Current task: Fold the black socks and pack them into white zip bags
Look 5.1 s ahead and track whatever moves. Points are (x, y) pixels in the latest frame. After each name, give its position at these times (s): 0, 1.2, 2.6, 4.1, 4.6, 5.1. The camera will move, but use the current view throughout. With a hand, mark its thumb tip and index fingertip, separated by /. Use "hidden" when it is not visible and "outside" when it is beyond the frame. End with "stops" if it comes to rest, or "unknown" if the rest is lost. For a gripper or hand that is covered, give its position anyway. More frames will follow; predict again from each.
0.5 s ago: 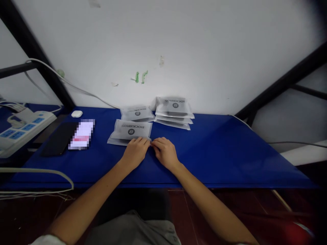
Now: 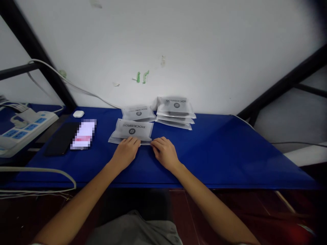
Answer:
frosted white zip bag: (131, 132) (138, 136) (142, 150) (141, 136) (102, 111) (105, 133)
left hand: (139, 144)/(138, 146) (130, 150)/(130, 147) (133, 130)/(133, 134) (137, 103)/(138, 107) (77, 75)/(83, 74) (97, 108)/(94, 105)
right hand: (152, 144)/(150, 146) (162, 139)/(159, 137) (155, 149)/(156, 154) (162, 137)/(158, 141) stops

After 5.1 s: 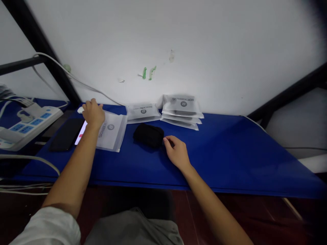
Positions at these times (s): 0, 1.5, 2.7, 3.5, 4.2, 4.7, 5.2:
frosted white zip bag: (109, 130) (111, 122) stops
black sock-like fabric garment: (149, 135) (150, 138) (150, 138) (152, 145) (155, 151) (146, 153) (145, 146)
left hand: (101, 105)/(98, 102) (141, 144)/(145, 137) (150, 148)/(145, 135) (141, 136)/(141, 134) (121, 130)/(128, 124) (143, 157)/(143, 148) (138, 158)/(136, 145)
right hand: (165, 138)/(162, 141) (158, 146)/(156, 137) (163, 143)/(160, 139) (163, 141)/(163, 135) (177, 140)/(172, 141) (162, 155)/(163, 153) (171, 154)/(165, 145)

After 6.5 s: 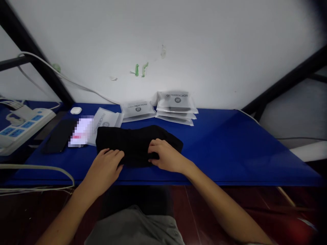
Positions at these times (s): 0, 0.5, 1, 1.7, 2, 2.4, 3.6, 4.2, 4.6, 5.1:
black sock-like fabric garment: (137, 146) (138, 157) (139, 155) (144, 143) (144, 143) (144, 143) (144, 143) (143, 143) (142, 143) (143, 148)
left hand: (119, 161)/(122, 162) (124, 154)/(120, 147) (111, 132)/(109, 129) (132, 130)/(127, 119) (138, 152)/(132, 137) (136, 151)/(132, 138) (135, 150)/(132, 138) (133, 149)/(130, 137) (123, 170)/(122, 157) (115, 182)/(121, 166)
right hand: (149, 159)/(147, 157) (159, 143)/(159, 138) (167, 142)/(169, 140) (162, 139)/(166, 128) (162, 145)/(164, 133) (162, 144)/(163, 133) (163, 144)/(163, 134) (164, 142)/(164, 131) (154, 175)/(151, 164) (162, 184)/(155, 171)

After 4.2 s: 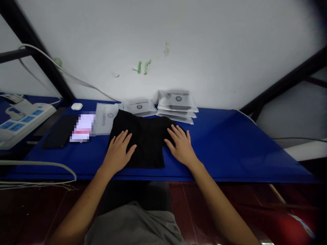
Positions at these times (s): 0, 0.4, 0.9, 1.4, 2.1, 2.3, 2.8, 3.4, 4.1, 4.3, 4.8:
black sock-like fabric garment: (145, 140) (144, 140) (145, 144) (146, 147) (146, 141) (147, 141) (146, 141) (147, 139) (147, 142) (147, 144) (147, 140)
left hand: (134, 145)/(131, 134) (124, 166)/(124, 153) (116, 177)/(123, 163) (115, 167)/(120, 164) (118, 141)/(118, 134) (128, 147)/(132, 141) (125, 158)/(134, 150) (117, 153)/(127, 146) (115, 155)/(121, 150) (115, 155)/(121, 152) (122, 126)/(121, 117)
right hand: (165, 139)/(165, 129) (155, 171)/(153, 161) (162, 179)/(156, 167) (168, 169)/(161, 168) (162, 142)/(160, 136) (162, 144)/(160, 138) (161, 159)/(155, 149) (167, 153)/(158, 146) (169, 154)/(162, 150) (171, 155)/(164, 152) (167, 127)/(165, 121)

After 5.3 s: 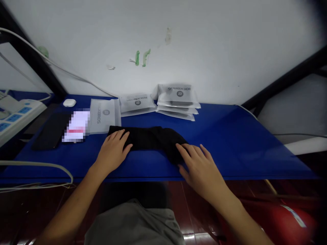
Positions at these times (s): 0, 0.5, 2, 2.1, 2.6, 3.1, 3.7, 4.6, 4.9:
black sock-like fabric garment: (148, 139) (147, 139) (147, 137) (147, 136) (146, 132) (149, 134) (138, 139) (139, 139) (144, 139)
left hand: (130, 143)/(129, 132) (130, 143)/(129, 132) (121, 143)/(120, 137) (118, 141)/(118, 136) (113, 141)/(107, 143) (112, 139)/(110, 137) (99, 136)/(98, 136) (98, 130)/(91, 123) (115, 129)/(111, 120)
right hand: (183, 160)/(175, 144) (166, 162)/(173, 156) (168, 142)/(170, 134) (168, 140)/(170, 133) (138, 147)/(136, 140) (128, 150)/(128, 142) (170, 129)/(169, 124) (170, 135)/(170, 129) (170, 134)/(169, 129)

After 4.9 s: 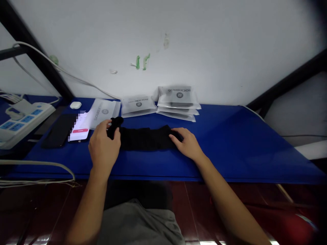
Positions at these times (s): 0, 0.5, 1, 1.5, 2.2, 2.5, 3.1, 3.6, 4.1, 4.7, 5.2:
black sock-like fabric garment: (144, 139) (151, 139) (151, 138) (151, 138) (149, 139) (145, 138) (144, 137) (158, 138) (155, 136) (158, 139) (148, 139)
left hand: (116, 129)/(112, 120) (141, 139)/(138, 125) (139, 142)/(138, 133) (135, 140)/(140, 133) (130, 139)/(126, 140) (120, 133)/(117, 133) (125, 128)/(125, 125) (165, 135)/(168, 125) (156, 148)/(155, 132) (144, 143)/(143, 130) (131, 142)/(132, 134)
right hand: (170, 135)/(170, 130) (171, 135)/(170, 131) (171, 135)/(170, 131) (171, 135)/(169, 132) (170, 136)/(170, 132) (171, 134)/(169, 131) (168, 136)/(166, 131) (177, 130)/(172, 128) (162, 133)/(164, 127) (174, 137)/(170, 129) (145, 137)/(150, 127)

